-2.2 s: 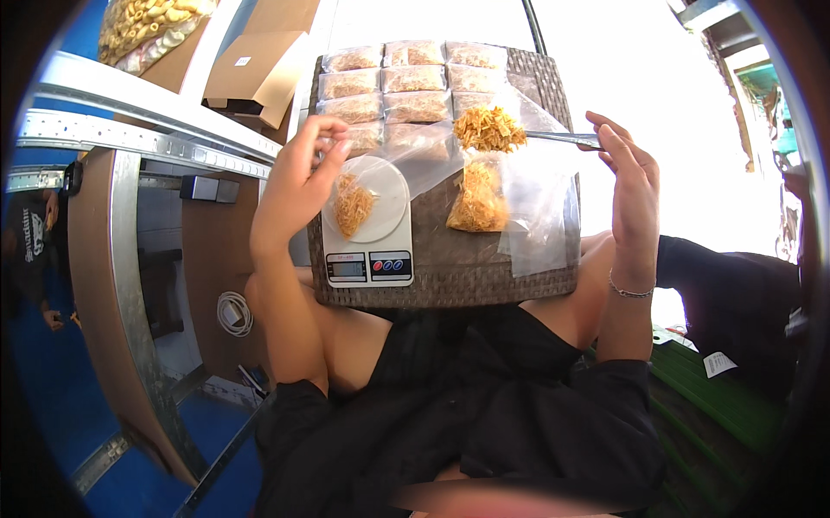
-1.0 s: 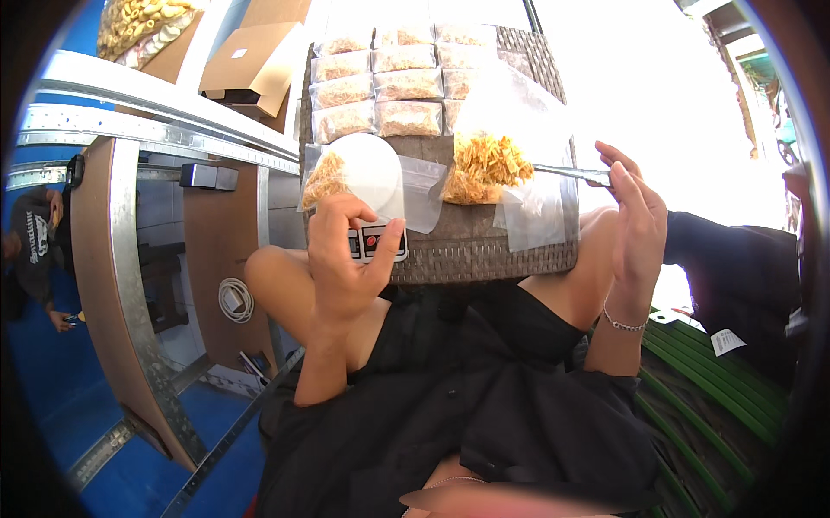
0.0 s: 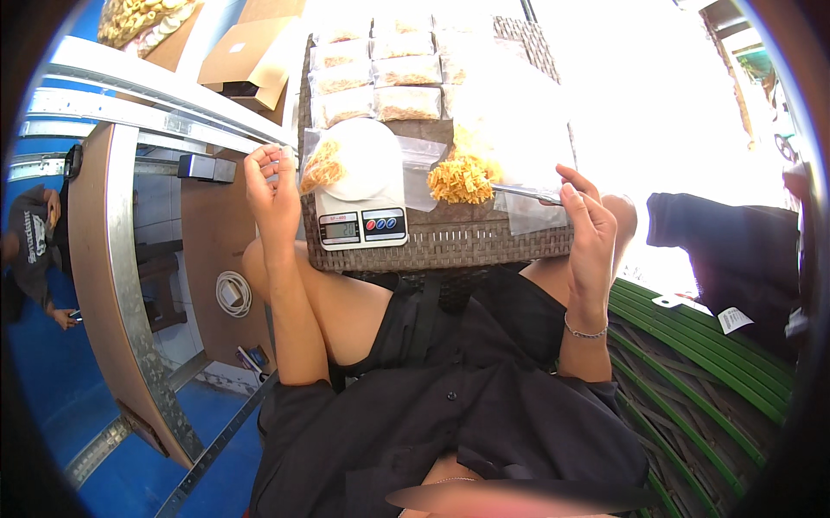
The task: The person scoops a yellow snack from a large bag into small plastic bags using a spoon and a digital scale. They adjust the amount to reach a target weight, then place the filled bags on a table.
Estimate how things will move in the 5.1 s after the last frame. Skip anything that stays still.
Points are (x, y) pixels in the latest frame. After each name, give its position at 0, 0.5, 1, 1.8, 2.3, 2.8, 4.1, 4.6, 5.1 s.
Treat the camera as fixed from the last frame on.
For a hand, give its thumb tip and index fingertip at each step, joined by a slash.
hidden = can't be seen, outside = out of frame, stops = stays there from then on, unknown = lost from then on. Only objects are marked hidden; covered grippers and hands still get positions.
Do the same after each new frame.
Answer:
metal spoon: (506, 189) (497, 186) (481, 182) (369, 155) (332, 119) (287, 124) (335, 109) (336, 115) (338, 115)
small clear bag of yellow snack: (363, 168) (363, 167) (365, 166) (362, 166) (355, 143) (341, 131) (340, 136) (345, 141) (348, 141)
large clear bag of yellow snack: (498, 133) (498, 133) (498, 133) (498, 133) (498, 133) (498, 133) (498, 133) (482, 105) (440, 66)
left hand: (286, 153)/(276, 148) (292, 152)/(287, 145) (304, 150)/(296, 147) (314, 161)/(302, 154) (316, 172)/(302, 153) (358, 180)/(339, 131) (338, 126)/(338, 118) (344, 124)/(339, 115) (346, 126)/(340, 114)
right hand: (568, 189)/(546, 198) (556, 187)/(537, 192) (545, 183)/(525, 192) (413, 150)/(421, 151) (361, 82)/(368, 87) (285, 71)/(316, 72) (534, 128)/(561, 114) (505, 81)/(509, 64) (465, 20)/(497, 20)

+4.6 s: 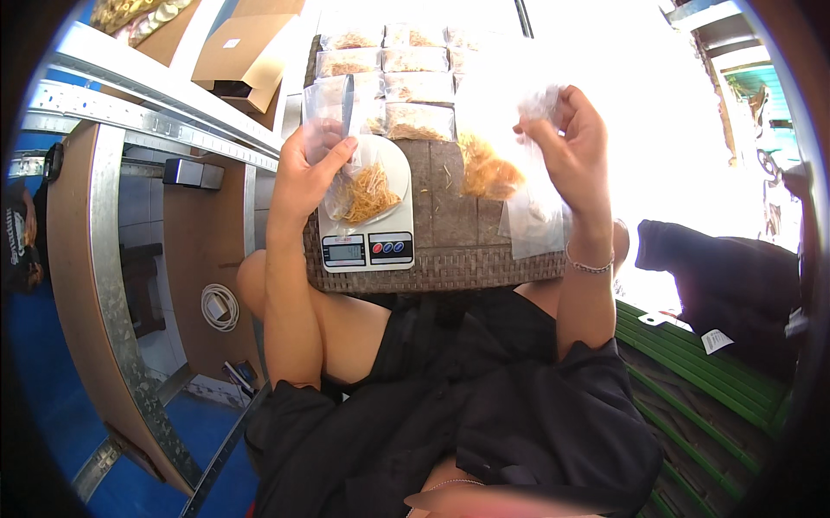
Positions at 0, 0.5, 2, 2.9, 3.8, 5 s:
metal spoon: (345, 129) (346, 130) (326, 154) (332, 151) stops
large clear bag of yellow snack: (503, 136) (454, 86) (461, 84) stops
stack of empty clear plastic bags: (537, 218) (537, 218) (536, 189) (576, 198) (642, 129) (542, 137)
left hand: (354, 141)/(347, 130) (355, 143)/(348, 128) (322, 134)/(305, 123) (318, 138)/(300, 125) (323, 140)/(304, 125) (322, 147)/(303, 131)
right hand: (527, 114)/(531, 95) (487, 42)/(513, 42) (521, 186)/(566, 186) (593, 169)/(597, 174) (643, 115)/(630, 116) (444, 209)/(443, 177)

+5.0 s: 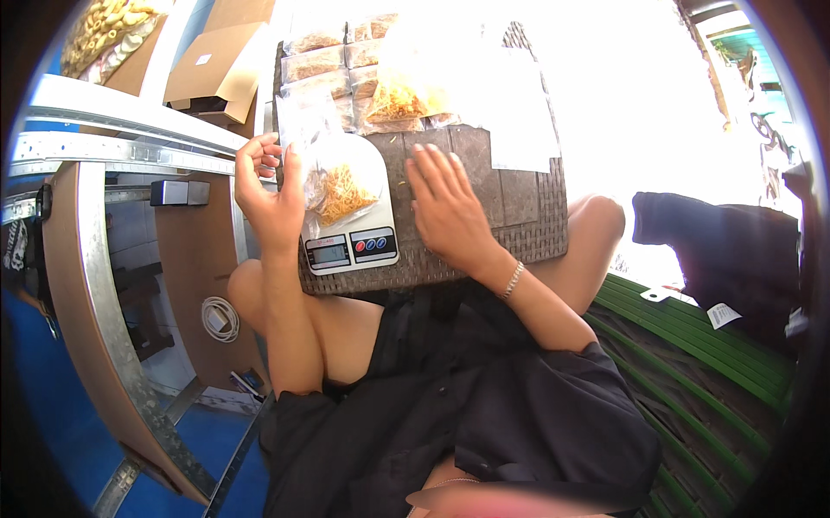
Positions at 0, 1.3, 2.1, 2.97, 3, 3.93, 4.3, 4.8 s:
stack of empty clear plastic bags: (521, 117) (521, 117) (521, 117) (521, 117) (521, 117) (521, 117) (520, 106) (515, 88)
left hand: (294, 152)/(274, 139) (260, 155)/(276, 152) (266, 152)/(280, 153) stops
right hand: (425, 200)/(421, 167) (412, 198)/(405, 162) (451, 184)/(451, 144) (417, 241)/(424, 192) (419, 236)/(429, 188) (545, 164)/(562, 152) (541, 131)/(555, 128) (522, 163)/(534, 140)

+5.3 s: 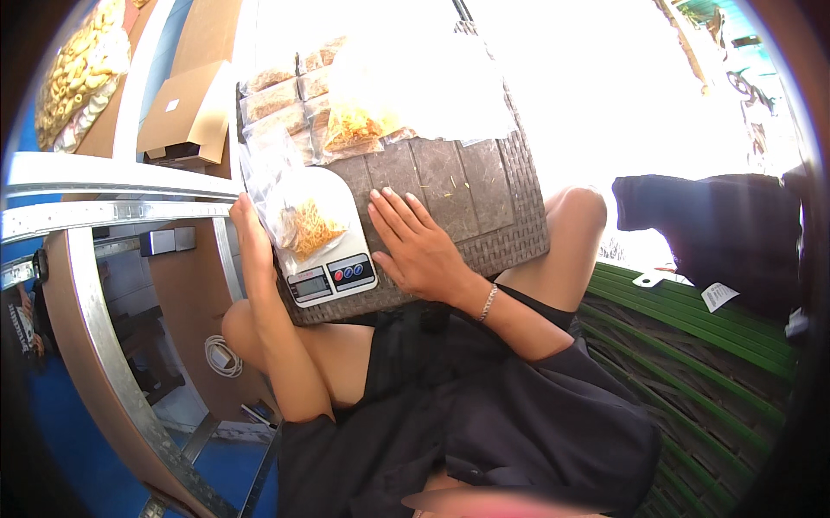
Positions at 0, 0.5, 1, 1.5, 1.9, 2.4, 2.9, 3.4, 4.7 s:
metal spoon: hidden hidden hidden hidden hidden hidden hidden (312, 193) (276, 159)
small clear bag of yellow snack: (292, 201) (292, 201) (292, 201) (292, 201) (292, 201) (292, 201) (287, 197) (286, 210) (256, 176)
left hand: (239, 195)/(250, 193) (237, 194)/(249, 191) (238, 196)/(247, 193) (237, 198)/(249, 195) (240, 197)/(251, 194) (239, 194)/(252, 190) (263, 193)/(259, 194) (265, 210)/(266, 195) (306, 203)/(292, 176)
right hand: (386, 256)/(383, 208) (525, 195)/(527, 175) (527, 177)/(548, 166) (502, 232)/(531, 188) (457, 200)/(482, 163) (557, 168)/(581, 165) (490, 124)/(489, 130) (325, 206)/(332, 164) (222, 122)/(212, 109)

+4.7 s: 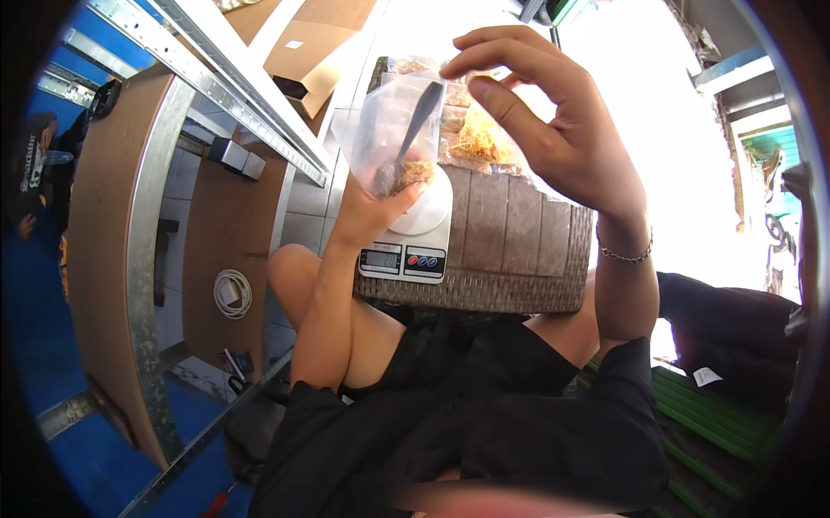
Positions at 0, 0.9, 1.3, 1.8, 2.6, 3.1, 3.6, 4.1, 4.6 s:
metal spoon: (411, 136) (424, 144) (434, 153) (425, 143) (407, 154) (423, 143) (428, 147) (438, 142) (450, 139)
small clear bag of yellow snack: (399, 140) (417, 138) (426, 147) (424, 144) (426, 174) (442, 158) (425, 180) (429, 158) (421, 151)
left hand: (419, 185)/(417, 157) (432, 194)/(422, 166) (432, 198)/(425, 163) (429, 192)/(419, 160) (453, 216)/(446, 172) (450, 214)/(439, 167) (452, 204)/(440, 170) (464, 205)/(452, 169) (441, 212)/(422, 179)
right hand: (475, 83)/(462, 68) (474, 104)/(465, 88) (465, 94)/(468, 86) (475, 94)/(484, 91) (393, 135)/(420, 113) (419, 91)/(436, 82) (421, 113)/(448, 100) (437, 106)/(454, 101) (467, 96)/(482, 94)

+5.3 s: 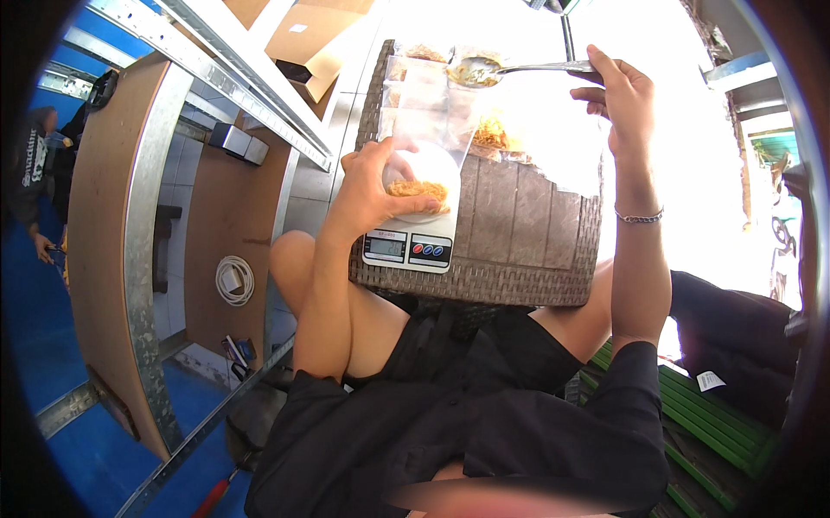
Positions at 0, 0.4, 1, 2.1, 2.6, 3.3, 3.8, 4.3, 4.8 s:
metal spoon: (525, 67) (597, 76) (665, 184) (573, 235) (557, 239) (564, 248) stops
small clear bag of yellow snack: (425, 145) (418, 150) (437, 148) (437, 148) (437, 148) (437, 148) (416, 146) (406, 92) (424, 106)
large clear bag of yellow snack: (508, 113) (508, 113) (508, 113) (562, 219) (546, 225) (536, 221) stops
left hand: (433, 203)/(415, 150) (417, 177)/(378, 125) (446, 132)/(431, 113) (541, 224)/(526, 203) (485, 248)/(496, 205) (367, 192)/(346, 173) (341, 174)/(338, 169) (339, 123)/(356, 120) (368, 108)/(410, 97)
right hand: (591, 47)/(585, 64) (652, 88)/(643, 93) (697, 201)/(686, 202) (616, 240)/(608, 254) (602, 254)/(597, 250) (621, 240)/(630, 232) (400, 86)/(425, 73) (372, 25)/outside (499, 85)/(502, 29)

